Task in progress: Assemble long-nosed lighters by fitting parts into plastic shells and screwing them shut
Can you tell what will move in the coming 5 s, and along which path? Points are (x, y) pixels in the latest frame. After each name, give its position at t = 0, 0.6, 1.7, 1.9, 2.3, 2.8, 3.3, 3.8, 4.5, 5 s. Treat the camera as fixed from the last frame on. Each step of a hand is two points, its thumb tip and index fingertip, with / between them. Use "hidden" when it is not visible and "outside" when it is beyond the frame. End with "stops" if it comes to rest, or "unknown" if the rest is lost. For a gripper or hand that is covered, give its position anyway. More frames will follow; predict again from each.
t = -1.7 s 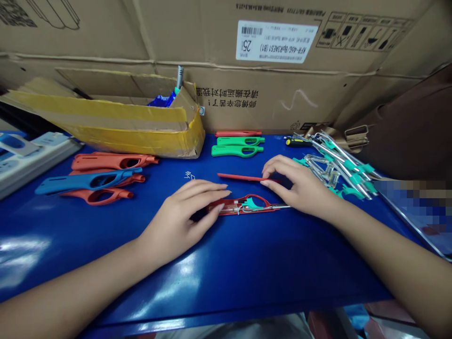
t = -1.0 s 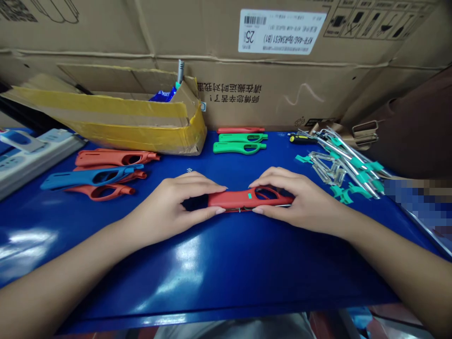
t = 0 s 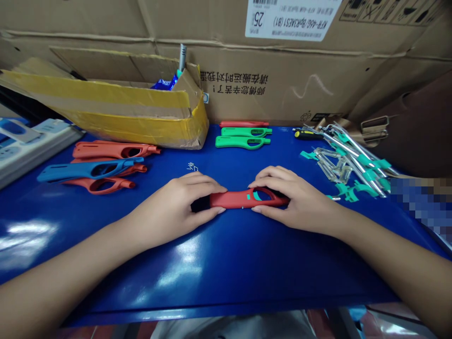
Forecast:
red long-nosed lighter: (246, 202) (243, 203) (244, 187) (243, 190) (244, 198) (244, 201) (242, 218) (240, 218) (242, 212) (208, 176)
red lighter shell half: (245, 198) (242, 199) (244, 184) (243, 187) (244, 195) (243, 198) (242, 216) (240, 216) (242, 210) hidden
left hand: (224, 210)/(230, 198) (223, 213)/(228, 199) (211, 192)/(218, 183) (219, 201)/(224, 188) (224, 207)/(225, 202) (235, 209)/(239, 202) (238, 234)/(245, 218) (240, 231)/(250, 217) (233, 227)/(241, 209) (204, 187)/(209, 180)
right hand: (256, 207)/(249, 193) (256, 208)/(246, 191) (269, 194)/(269, 189) (266, 196)/(267, 191) (266, 200)/(264, 193) (261, 213)/(246, 190) (259, 228)/(246, 213) (252, 228)/(249, 218) (263, 211)/(268, 216) (285, 170)/(281, 159)

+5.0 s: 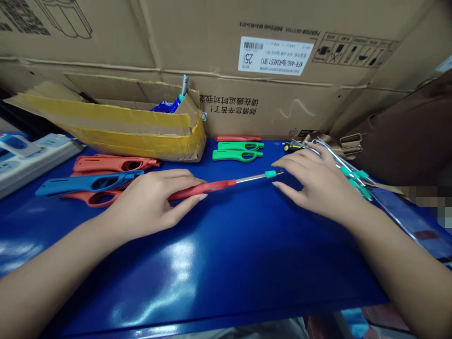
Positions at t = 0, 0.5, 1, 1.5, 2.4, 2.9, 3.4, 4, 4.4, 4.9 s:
red long-nosed lighter: (206, 187) (217, 201) (221, 210) (224, 217) (225, 213) (231, 203) (229, 200) (232, 196) (233, 202) (236, 204)
left hand: (203, 198)/(207, 191) (215, 211)/(222, 204) (229, 217)/(218, 229) (228, 225)/(215, 238) (231, 221)/(222, 229) (225, 215)/(226, 201) (222, 209)/(221, 196) (226, 209)/(222, 188) (223, 212)/(224, 197) (220, 213)/(226, 198)
right hand: (276, 181)/(272, 171) (263, 198)/(259, 196) (258, 210)/(252, 206) (260, 216)/(256, 218) (256, 211)/(253, 212) (263, 194)/(262, 193) (262, 198)/(259, 193) (263, 195)/(256, 192) (279, 175)/(276, 168) (294, 154)/(297, 144)

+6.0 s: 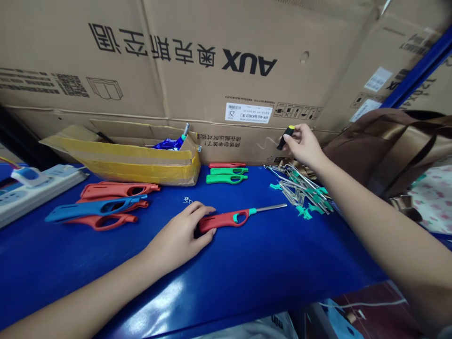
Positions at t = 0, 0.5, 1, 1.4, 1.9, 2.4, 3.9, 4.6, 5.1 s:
red long-nosed lighter: (226, 219) (230, 221) (231, 223) (241, 226) stops
black and yellow screwdriver: (284, 140) (213, 181) (220, 184) (241, 190) (245, 193) stops
small silver screw: hidden hidden (195, 203) (209, 200) (212, 205) (211, 209) (214, 205) stops
left hand: (213, 228)/(218, 213) (210, 235)/(220, 219) (211, 239)/(221, 222) (221, 237)/(225, 225) (209, 214)/(209, 205) (212, 214)/(213, 211) (184, 198)/(186, 199) (219, 219)/(218, 208) (216, 216)/(216, 218)
right hand: (279, 136)/(288, 133) (211, 179)/(218, 178) (225, 180)/(230, 178) (250, 181)/(255, 179) (253, 186)/(256, 184) (254, 187)/(257, 186) (257, 186)/(261, 184) (255, 186)/(259, 184) (255, 185)/(259, 179)

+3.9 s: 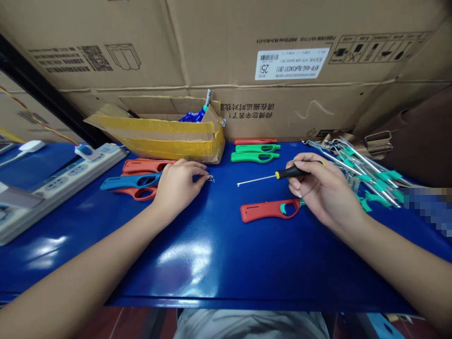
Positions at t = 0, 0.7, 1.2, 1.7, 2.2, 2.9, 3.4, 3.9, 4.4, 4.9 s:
black and yellow screwdriver: (286, 173) (287, 175) (286, 174) (296, 179) (295, 184) (294, 188) (286, 183) (266, 185) (263, 192) (260, 181)
small silver screw: (239, 185) (239, 189) (239, 186) (245, 210) (245, 212) (251, 215) (243, 217) (233, 220) hidden hidden
left hand: (207, 175)/(210, 177) (244, 200)/(244, 188) (241, 197)/(241, 199) (247, 213)/(249, 213) (248, 215)/(250, 216) (252, 222)/(255, 218) (252, 229)/(261, 210) (251, 231)/(257, 214) stops
right hand: (295, 164)/(301, 162) (293, 165)/(298, 162) (293, 163)/(299, 156) (299, 168)/(315, 145) (291, 178)/(309, 152) (285, 202)/(312, 146) (275, 192)/(295, 143) (257, 197)/(261, 148) (256, 203)/(260, 159) (250, 188)/(251, 149)

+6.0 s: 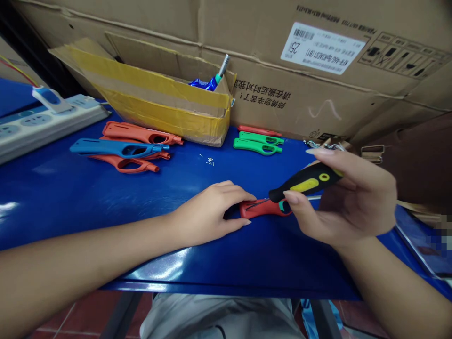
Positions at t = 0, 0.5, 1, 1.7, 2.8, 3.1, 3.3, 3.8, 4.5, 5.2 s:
black and yellow screwdriver: (294, 186) (291, 182) (289, 178) (294, 183) (303, 182) (296, 181) (300, 182) (299, 178) (297, 179) (297, 183)
right hand: (275, 196)/(332, 152) (279, 197)/(312, 150) (279, 199)/(311, 141) (274, 194)/(293, 150) (288, 190)/(307, 145) (289, 190)/(304, 144) (302, 192)/(306, 142) (299, 184)/(308, 141) (293, 193)/(318, 137) (295, 194)/(307, 142)

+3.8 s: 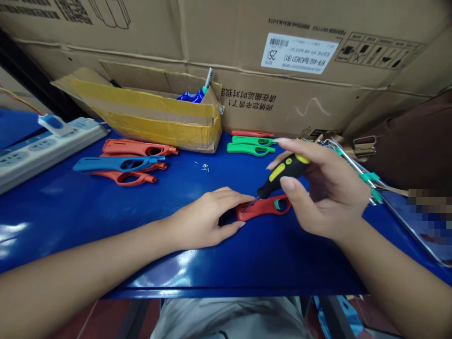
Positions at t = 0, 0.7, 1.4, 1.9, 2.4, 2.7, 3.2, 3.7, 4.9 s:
red long-nosed lighter: (263, 206) (263, 207) (262, 208) (262, 209) (256, 210) (261, 209) (263, 208) (255, 210) (256, 210)
black and yellow screwdriver: (278, 177) (274, 178) (274, 182) (275, 185) (280, 191) (273, 186) (273, 181) (280, 187) (275, 186)
right hand: (280, 182)/(279, 143) (275, 191)/(284, 139) (277, 192)/(274, 144) (270, 196)/(265, 160) (259, 202)/(268, 165) (274, 196)/(273, 146) (268, 190)/(271, 154) (264, 198)/(268, 158) (261, 203)/(265, 157)

